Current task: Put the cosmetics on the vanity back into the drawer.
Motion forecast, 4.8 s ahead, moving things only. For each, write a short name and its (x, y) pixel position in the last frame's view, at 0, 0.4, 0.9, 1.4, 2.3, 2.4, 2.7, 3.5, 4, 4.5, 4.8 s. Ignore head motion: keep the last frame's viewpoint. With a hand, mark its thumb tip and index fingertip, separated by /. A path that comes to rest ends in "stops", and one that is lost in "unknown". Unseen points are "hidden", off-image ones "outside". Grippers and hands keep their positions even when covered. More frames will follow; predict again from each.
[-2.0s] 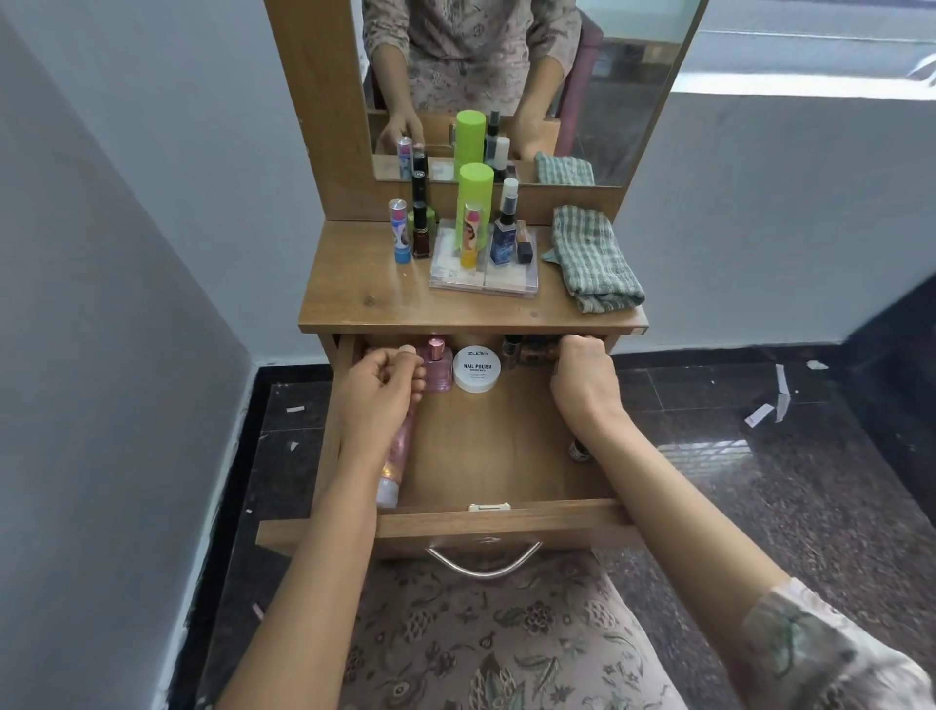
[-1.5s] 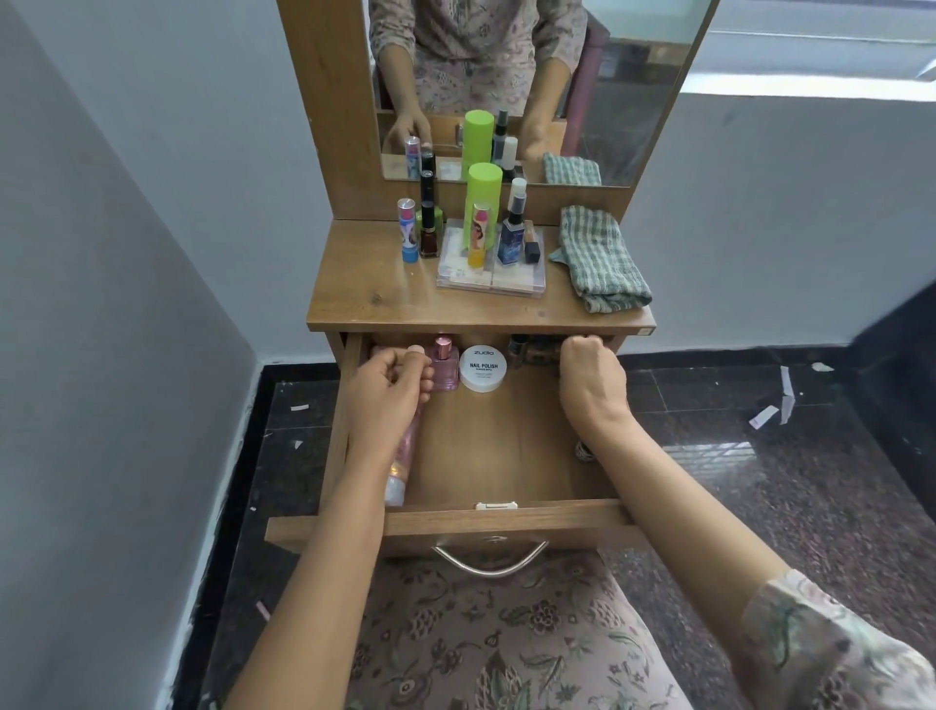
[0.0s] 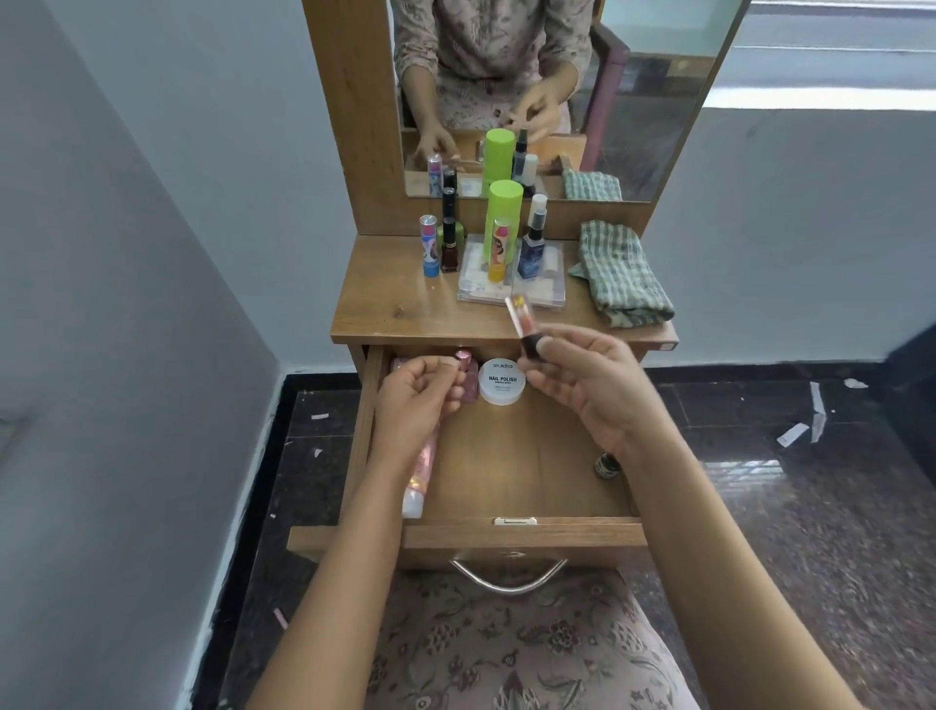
lipstick with clear cap and black base: (525, 325) (479, 402) (504, 415) (506, 456) (581, 499) (580, 496) hidden hidden (627, 508) stops
left hand: (452, 362)/(459, 364) (470, 372)/(482, 366) (458, 398)/(460, 395) (460, 401)/(466, 400) (476, 415)/(475, 409) stops
right hand: (538, 346)/(528, 335) (490, 415)/(481, 411) (508, 436)/(514, 428) (495, 449)/(525, 449) (607, 484)/(595, 471) (594, 477)/(586, 471) (585, 481)/(586, 475) (606, 461)/(592, 464) (630, 486)/(632, 473) (640, 479)/(633, 470) (634, 472)/(631, 460)

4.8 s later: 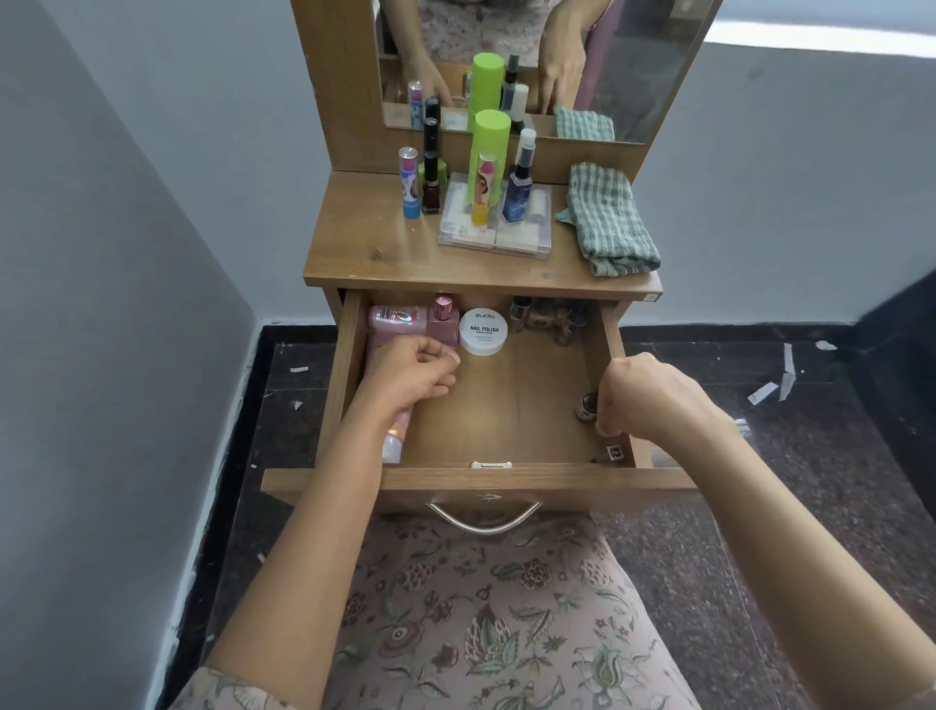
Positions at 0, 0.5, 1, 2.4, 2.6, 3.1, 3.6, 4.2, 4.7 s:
small blue bottle with dark cap: (516, 195) (516, 195) (517, 193) (444, 351) stops
blue and pink lip balm: (409, 182) (409, 182) (409, 182) (409, 182) (409, 182) (409, 182) (409, 193) (531, 304) (497, 349)
left hand: (453, 359)/(455, 355) (438, 333)/(441, 335) (431, 320)/(435, 328) (413, 335)/(416, 331) (414, 334)/(414, 331) (412, 331)/(412, 327) (413, 326)/(412, 324) (416, 325)/(419, 324) (418, 334)/(422, 331)
right hand: (612, 419)/(609, 409) (496, 238)/(495, 227) (546, 170)/(523, 137) (450, 339)/(438, 324) (448, 336)/(438, 322) (445, 205)/(441, 186) (428, 153)/(401, 157) (562, 288)/(556, 274) (518, 349)/(500, 333)

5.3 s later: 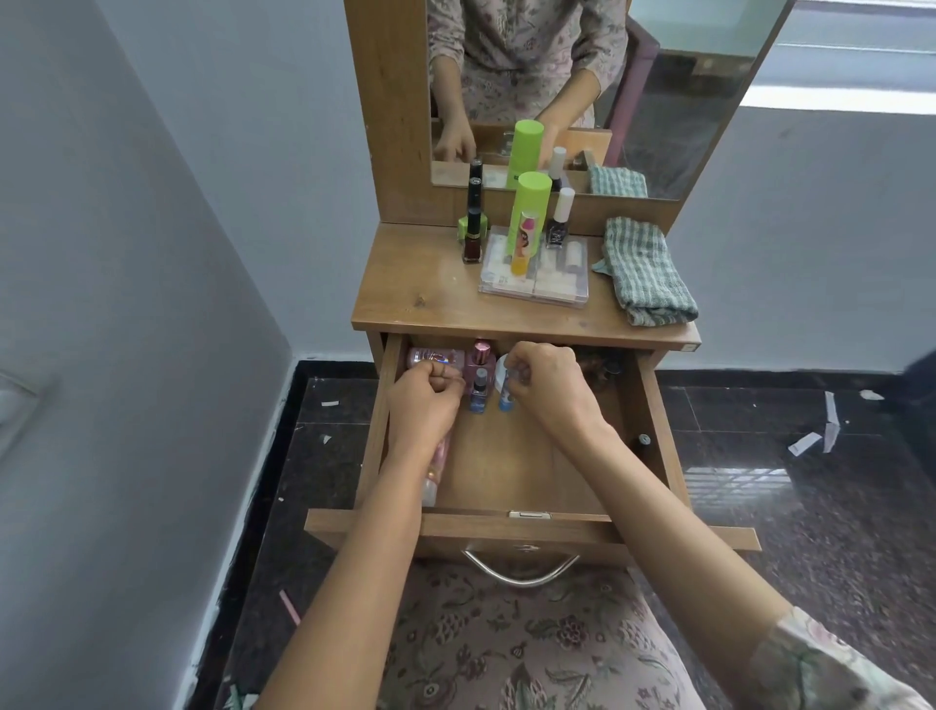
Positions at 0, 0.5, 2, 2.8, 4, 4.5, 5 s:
dark red nail polish: (472, 240) (472, 240) (580, 406) (581, 382) stops
green nail polish with black cap: (474, 212) (474, 212) (474, 212) (474, 212) (467, 228) (530, 304) (623, 402)
right hand: (521, 380)/(510, 370) (515, 384)/(511, 364) (588, 389)/(576, 380) (596, 370)/(588, 366) (475, 161)/(459, 162) (560, 290)/(560, 278) (644, 395)/(618, 396)

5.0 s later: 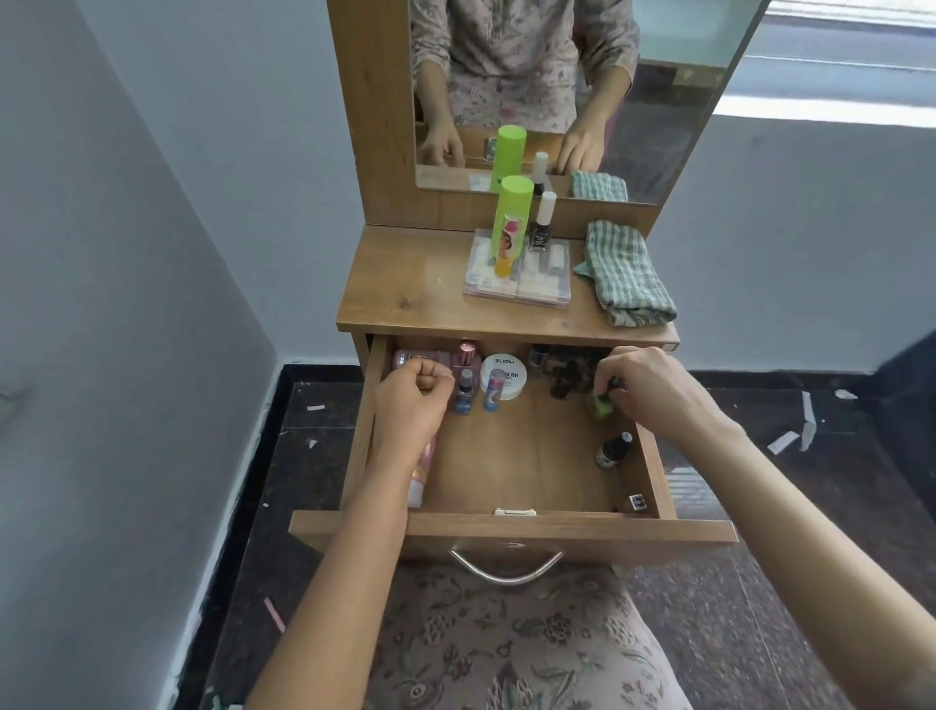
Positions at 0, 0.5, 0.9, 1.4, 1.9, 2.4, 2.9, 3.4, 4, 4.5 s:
green nail polish with black cap: (605, 401) (594, 394) (592, 392) stops
yellow and pink lip balm: (506, 246) (506, 246) (506, 246) (506, 246) (505, 250) (553, 309) (504, 406) (507, 396) stops
right hand: (625, 394)/(600, 396) (636, 399)/(606, 396) (634, 396)/(602, 392) (596, 297)/(584, 292) (498, 226)/(512, 216) (570, 275)/(577, 268) (511, 405)/(507, 386) (514, 391)/(515, 367) (518, 391)/(516, 367) (575, 262)/(568, 249)

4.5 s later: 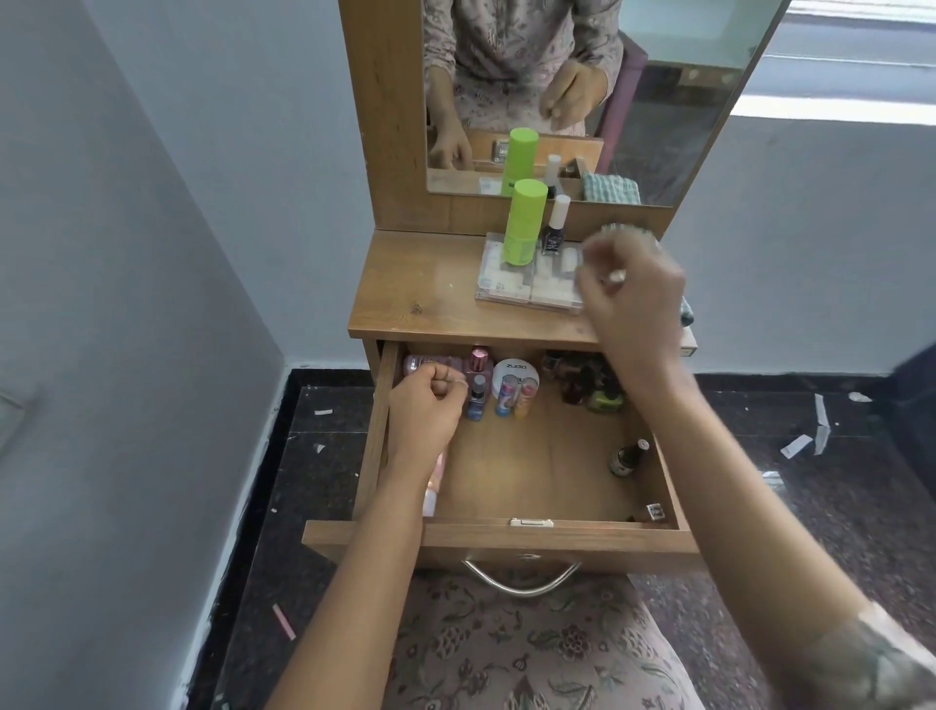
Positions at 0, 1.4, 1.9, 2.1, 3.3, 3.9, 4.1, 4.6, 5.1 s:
dark nail polish with white cap: (556, 225) (619, 410) stops
tall lime green bottle: (524, 223) (524, 223) (524, 223) (524, 223) (522, 341) (516, 331) (513, 327) (520, 340) (544, 394)
left hand: (459, 379)/(462, 379) (462, 377)/(461, 379) (460, 375)/(461, 373) (455, 374)/(460, 375) (503, 371)/(516, 360) (490, 362)/(501, 353) (486, 360)/(500, 352) (494, 364)/(503, 359) (425, 379)/(421, 365)
right hand: (592, 267)/(585, 254) (638, 395)/(615, 388) (608, 322)/(607, 302) (524, 253)/(556, 213) (537, 330)/(494, 305) (531, 311)/(505, 278) (528, 310)/(502, 275) (529, 319)/(512, 288) (545, 377)/(546, 345)

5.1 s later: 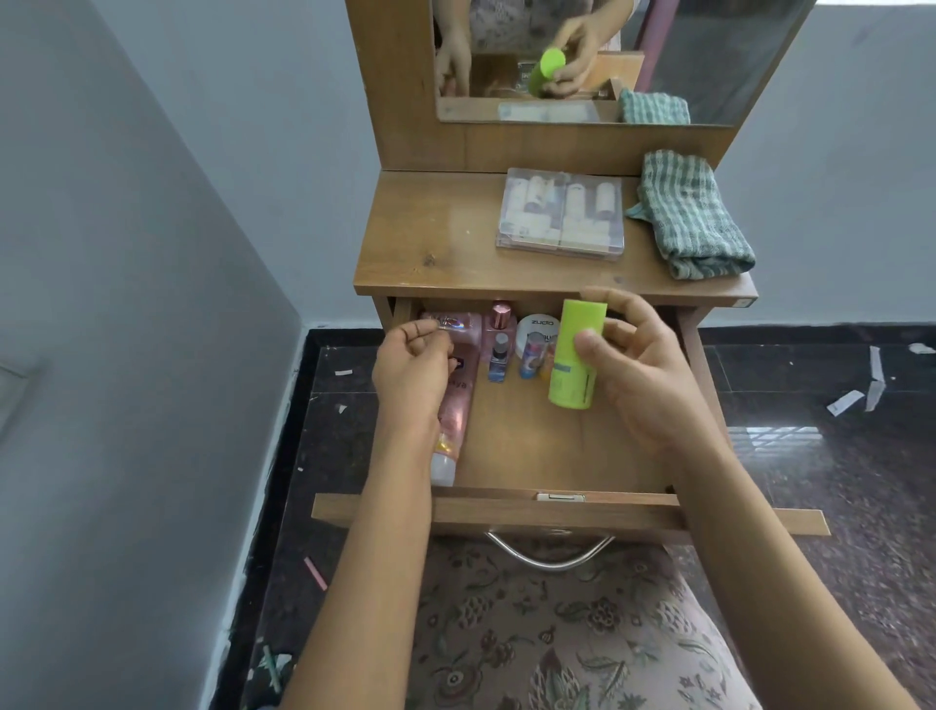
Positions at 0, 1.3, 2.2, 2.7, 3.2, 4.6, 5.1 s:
small blue bottle with dark cap: (499, 360) (499, 350) (495, 397) (496, 414) stops
tall lime green bottle: (576, 354) (574, 358) (578, 340) (496, 335) (486, 341) (495, 342) (497, 338)
pink perfume bottle: (500, 329) (500, 332) (504, 383) stops
left hand: (441, 339)/(436, 323) (521, 378)/(504, 322) (518, 432)/(504, 388) (464, 428)/(482, 386) (454, 410)/(478, 383) (472, 417)/(485, 389) (471, 420)/(485, 387)
right hand: (578, 335)/(579, 298) (571, 363)/(575, 314) (574, 347)/(587, 300) (516, 346)/(484, 303) (505, 343)/(477, 308) (508, 328)/(482, 302) (525, 334)/(494, 300)

